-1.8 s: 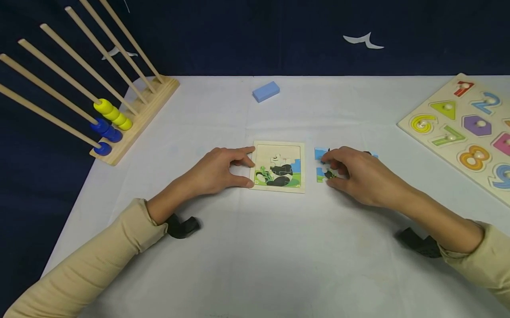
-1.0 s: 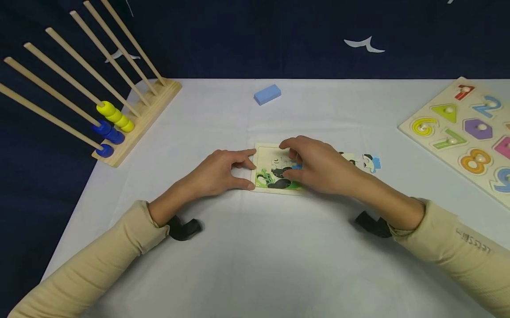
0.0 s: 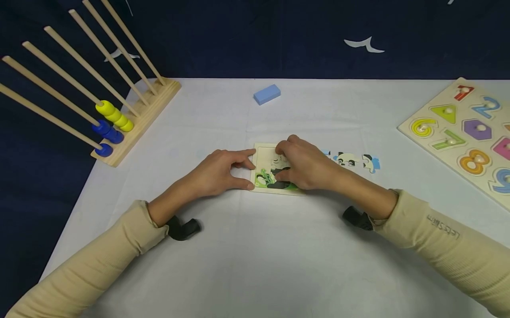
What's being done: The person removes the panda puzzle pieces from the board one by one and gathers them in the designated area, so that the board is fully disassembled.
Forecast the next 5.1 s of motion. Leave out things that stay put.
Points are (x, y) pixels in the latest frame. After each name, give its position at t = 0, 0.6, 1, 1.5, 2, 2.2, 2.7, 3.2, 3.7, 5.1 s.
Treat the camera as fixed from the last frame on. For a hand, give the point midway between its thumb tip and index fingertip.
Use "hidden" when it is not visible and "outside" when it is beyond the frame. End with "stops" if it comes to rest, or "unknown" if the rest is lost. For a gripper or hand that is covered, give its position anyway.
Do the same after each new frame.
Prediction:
puzzle piece with black and white panda chest: (278, 166) (278, 165) (277, 165) (278, 165) (283, 164) (288, 166) (306, 170) (327, 176) (344, 180) (347, 180)
right hand: (282, 167) (281, 169) (280, 168) (284, 166) (292, 163) (297, 165) (314, 170) (337, 177) (353, 179) (353, 179)

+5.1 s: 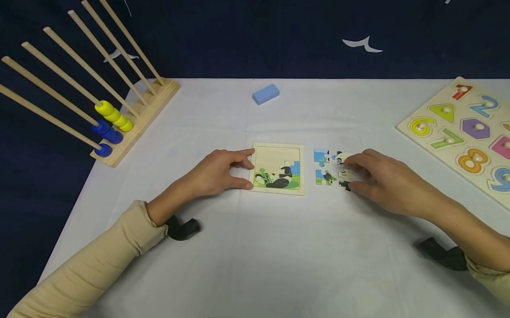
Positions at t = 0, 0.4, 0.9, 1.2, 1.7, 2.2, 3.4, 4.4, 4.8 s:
puzzle piece with panda arm and blue sky: (292, 168) (292, 168) (292, 168) (291, 169) (291, 169) (291, 168) (292, 168) (328, 173) (351, 177)
right hand: (352, 178) (338, 182) (302, 179) (292, 173) (292, 174) (292, 174) (297, 167) (335, 173) (357, 179)

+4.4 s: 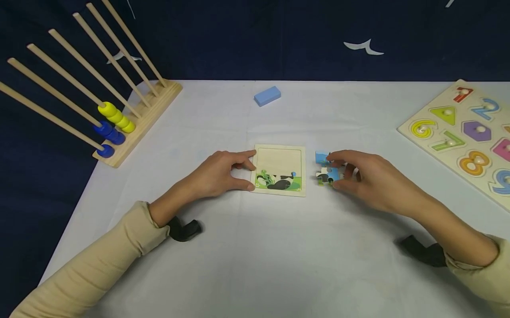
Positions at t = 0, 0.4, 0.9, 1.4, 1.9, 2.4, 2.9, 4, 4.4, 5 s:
puzzle piece with panda arm and blue sky: (329, 174) (353, 179) (372, 182) stops
right hand: (336, 175) (359, 181) (378, 183) (380, 184) (380, 184) (356, 183) (296, 179) (269, 182) stops

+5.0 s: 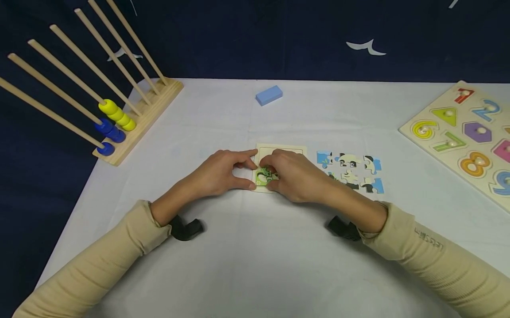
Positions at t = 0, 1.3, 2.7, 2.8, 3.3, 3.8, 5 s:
corner puzzle piece with green bamboo leaves: (265, 178) (290, 179) (329, 200) (328, 200) (327, 201) (327, 201) hidden
right hand: (270, 178) (295, 181) (335, 202) (334, 202) (334, 202) (335, 201) (290, 188)

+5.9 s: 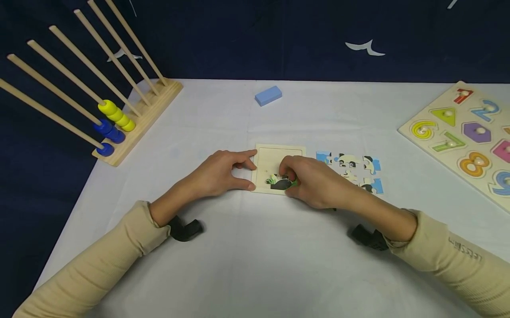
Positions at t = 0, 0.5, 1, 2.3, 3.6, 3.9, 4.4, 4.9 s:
edge puzzle piece with black panda leg: (278, 182) (278, 182) (277, 186) (291, 188) (350, 203) stops
right hand: (291, 186) (291, 187) (285, 190) (302, 193) (361, 208) stops

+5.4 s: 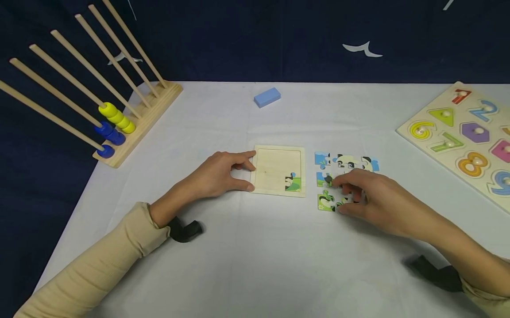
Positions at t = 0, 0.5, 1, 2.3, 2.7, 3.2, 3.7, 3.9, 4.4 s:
corner puzzle piece with green grass: (293, 184) (293, 184) (294, 183) (291, 183) (292, 183) (298, 184) (314, 191) (323, 195) (348, 200)
right hand: (340, 199) (310, 193) (299, 189) (301, 183) (301, 183) (307, 186) (322, 193) (329, 196) (355, 200)

